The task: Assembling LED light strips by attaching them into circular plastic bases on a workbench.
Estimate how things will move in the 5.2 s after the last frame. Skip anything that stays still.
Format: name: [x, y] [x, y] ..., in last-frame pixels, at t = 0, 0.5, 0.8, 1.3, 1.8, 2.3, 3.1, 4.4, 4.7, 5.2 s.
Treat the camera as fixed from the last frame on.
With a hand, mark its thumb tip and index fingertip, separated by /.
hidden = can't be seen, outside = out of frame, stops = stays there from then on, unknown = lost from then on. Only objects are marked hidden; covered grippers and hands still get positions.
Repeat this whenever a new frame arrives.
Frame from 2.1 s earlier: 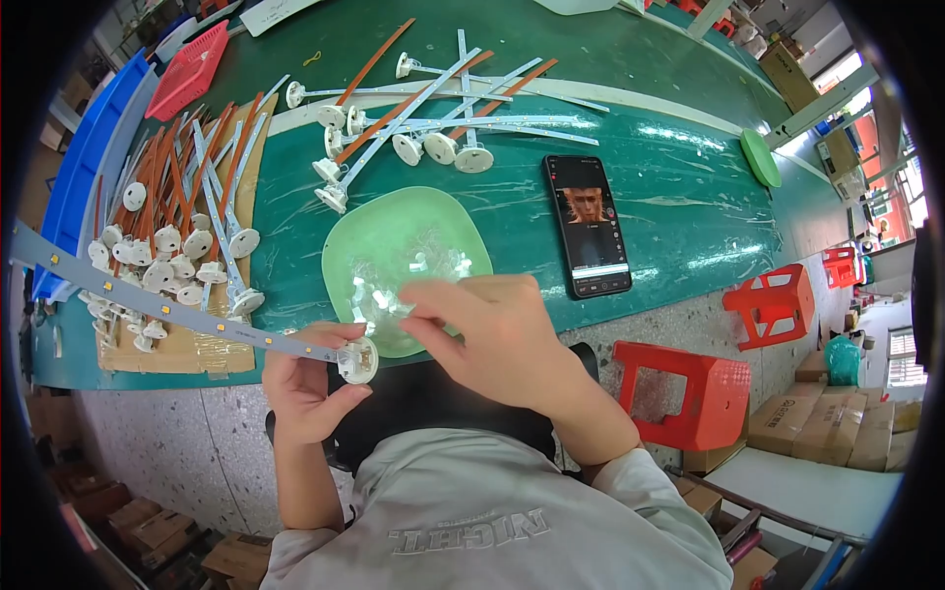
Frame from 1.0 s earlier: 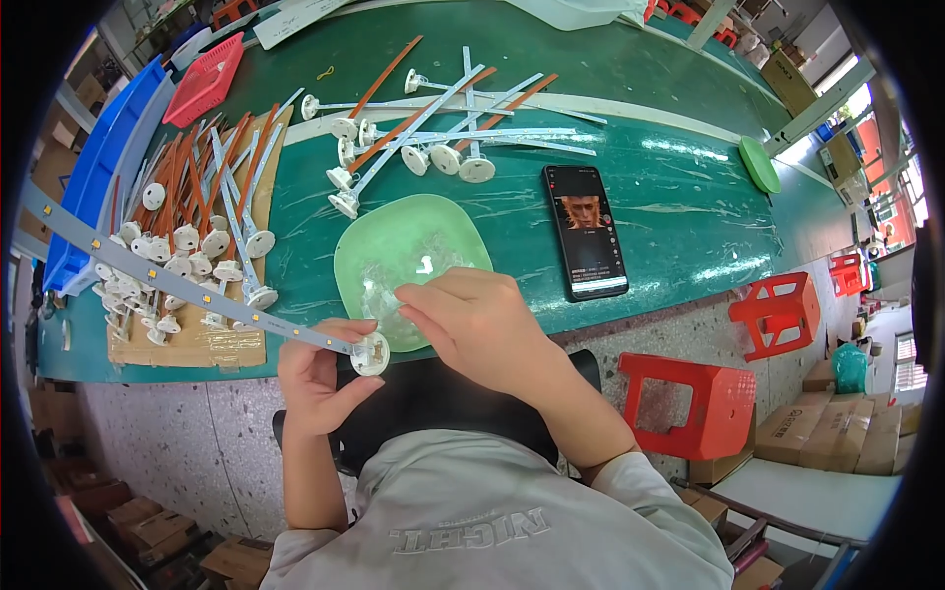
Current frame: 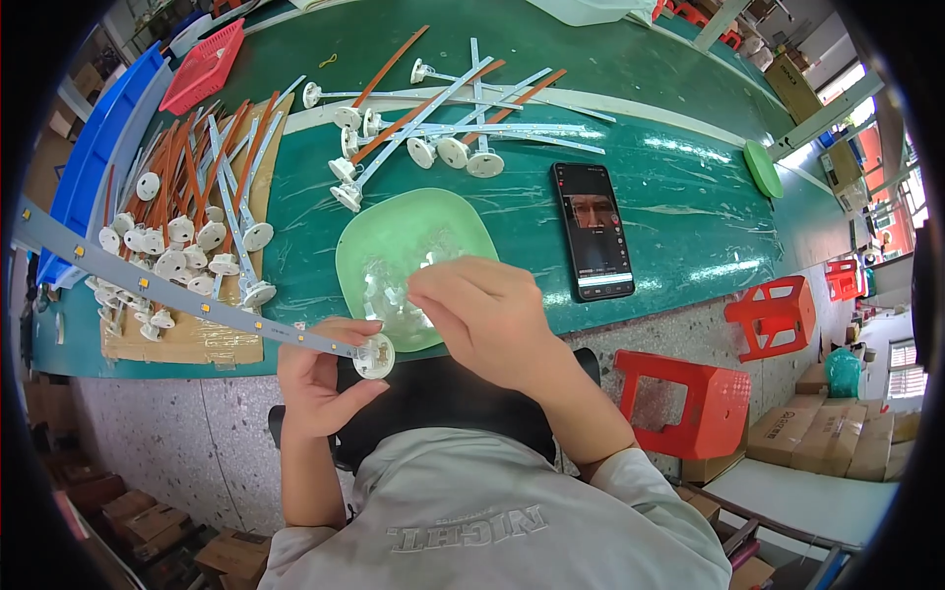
LED strip with round white base: [207, 308] [209, 306] [212, 443] [261, 446] [303, 430] [299, 424] [298, 462] [299, 454] [292, 465] hidden
left hand: [387, 386]/[359, 342] [382, 381]/[352, 336] [366, 434]/[318, 393] [404, 459]/[349, 409] [433, 452]/[373, 373] [418, 452]/[375, 386] [421, 507]/[375, 444] [420, 495]/[377, 433] [420, 491]/[369, 442] [214, 294]/[171, 234]
right hand: [421, 299]/[414, 287] [494, 365]/[485, 340] [505, 374]/[501, 367] [524, 387]/[527, 377] [458, 416]/[455, 413] [432, 429]/[427, 423] [422, 477]/[423, 468] [418, 460]/[420, 450] [414, 460]/[419, 451] [516, 295]/[523, 289]

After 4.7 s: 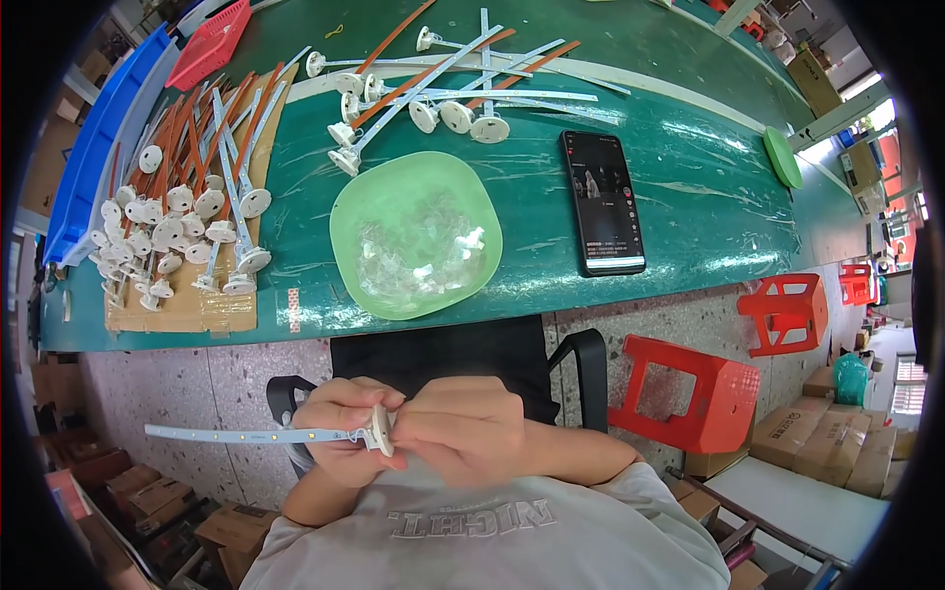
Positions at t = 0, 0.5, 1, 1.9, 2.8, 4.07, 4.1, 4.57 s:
LED strip with round white base: [411, 93] [411, 93] [411, 93] [411, 93] [420, 89] [336, 255] [345, 257] [260, 287]
left hand: [407, 470]/[355, 415] [209, 262]/[168, 204] [201, 247]/[188, 220] [366, 129]/[362, 97] [346, 171]/[342, 138] [385, 456]/[409, 372] [384, 455]/[410, 373] [373, 453]/[380, 367]
right hand: [400, 437]/[405, 428] [517, 266]/[524, 259] [498, 276]/[514, 260] [487, 277]/[509, 260] [496, 271]/[518, 268] [425, 415]/[420, 417] [424, 414]/[420, 415] [460, 446]/[466, 437]

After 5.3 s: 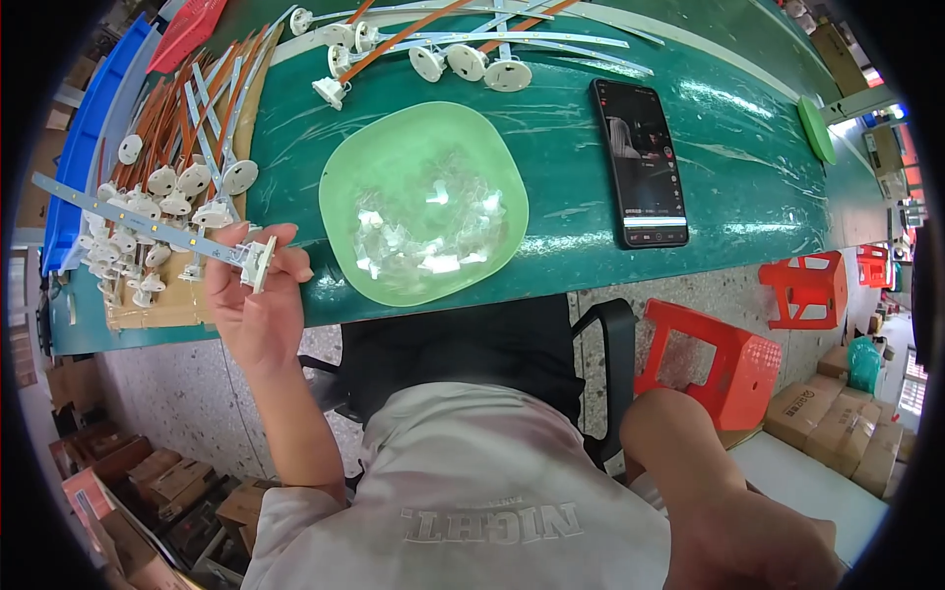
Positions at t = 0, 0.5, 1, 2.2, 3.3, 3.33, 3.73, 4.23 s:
LED strip with round white base: [155, 230] [154, 239] [147, 243] [164, 240] [186, 445] [187, 447] [201, 525] [196, 476]
left hand: [249, 303]/[237, 216] [271, 315]/[250, 218] [285, 314]/[257, 229] [324, 313]/[299, 237] [403, 555]/[337, 473] [401, 557]/[331, 469] [413, 569]/[327, 515] [375, 549]/[294, 462]

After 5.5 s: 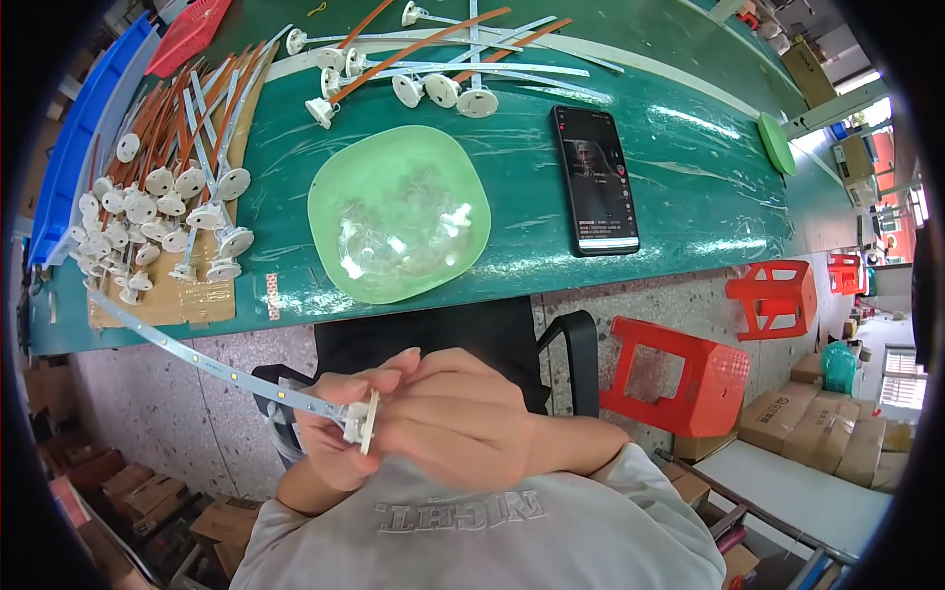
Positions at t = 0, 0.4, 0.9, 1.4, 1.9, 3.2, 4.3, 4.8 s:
LED strip with round white base: [229, 375] [238, 366] [238, 368] [259, 369] [279, 329] hidden hidden hidden
LED strip with round white base: [363, 22] [363, 22] [363, 22] [363, 22] [363, 22] [353, 4] [316, 241] [307, 258]
left hand: [374, 467]/[349, 377] [392, 487]/[396, 413] [389, 482]/[393, 410] [394, 450]/[386, 361] [347, 398]/[356, 320] [302, 82]/[321, 62] [407, 411]/[404, 403] [408, 421]/[378, 411]
right hand: [400, 427]/[391, 415] [418, 449]/[404, 442] [417, 442]/[405, 434] [402, 413]/[404, 396] [416, 394]/[409, 386] [481, 245]/[487, 245] [420, 421]/[406, 429] [426, 426]/[405, 417]

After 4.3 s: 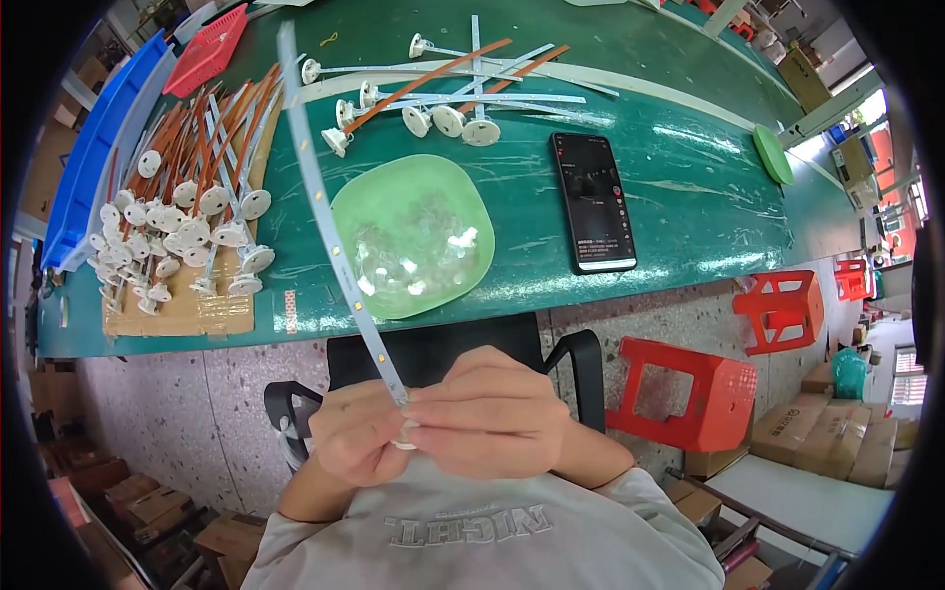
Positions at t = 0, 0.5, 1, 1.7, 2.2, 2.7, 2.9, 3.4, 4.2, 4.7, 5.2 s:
LED strip with round white base: [338, 258] [331, 272] [320, 282] [191, 293] [234, 296] [238, 296] [238, 297] [240, 300] [239, 304] [240, 304] [286, 395]
left hand: [417, 420]/[415, 412] [418, 429]/[390, 418] [395, 471]/[383, 434] [337, 316]/[295, 267] [316, 307]/[283, 267] [335, 319]/[299, 274] [332, 316]/[296, 273] [343, 314]/[306, 272] [352, 318]/[315, 274] [357, 319]/[320, 278] [424, 536]/[387, 466]
right hand: [429, 427]/[416, 431] [435, 431]/[415, 421] [425, 444]/[416, 441] [416, 281]/[406, 249] [410, 283]/[407, 271] [410, 270]/[405, 263] [410, 271]/[403, 262] [407, 276]/[408, 266] [404, 256]/[397, 239] [419, 341]/[427, 328] [403, 418]/[433, 408]

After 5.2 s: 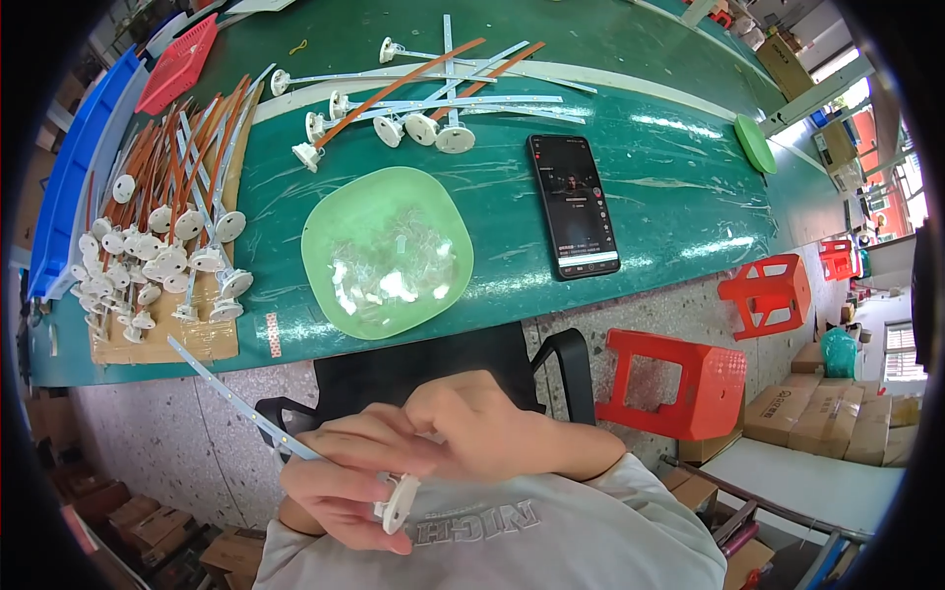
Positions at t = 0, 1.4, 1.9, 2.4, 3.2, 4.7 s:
LED strip with round white base: [275, 432] [286, 445] [272, 472] [278, 480] [329, 416] [294, 405]
left hand: [422, 552]/[380, 491] [398, 569]/[367, 507] outside/[356, 557] outside/[385, 567] [398, 485]/[361, 400] [408, 451]/[378, 389]
right hand: [393, 438]/[422, 428] [403, 454]/[417, 442] [385, 472]/[388, 455] [435, 497]/[426, 487] [430, 449]/[438, 447] [421, 424]/[408, 415]

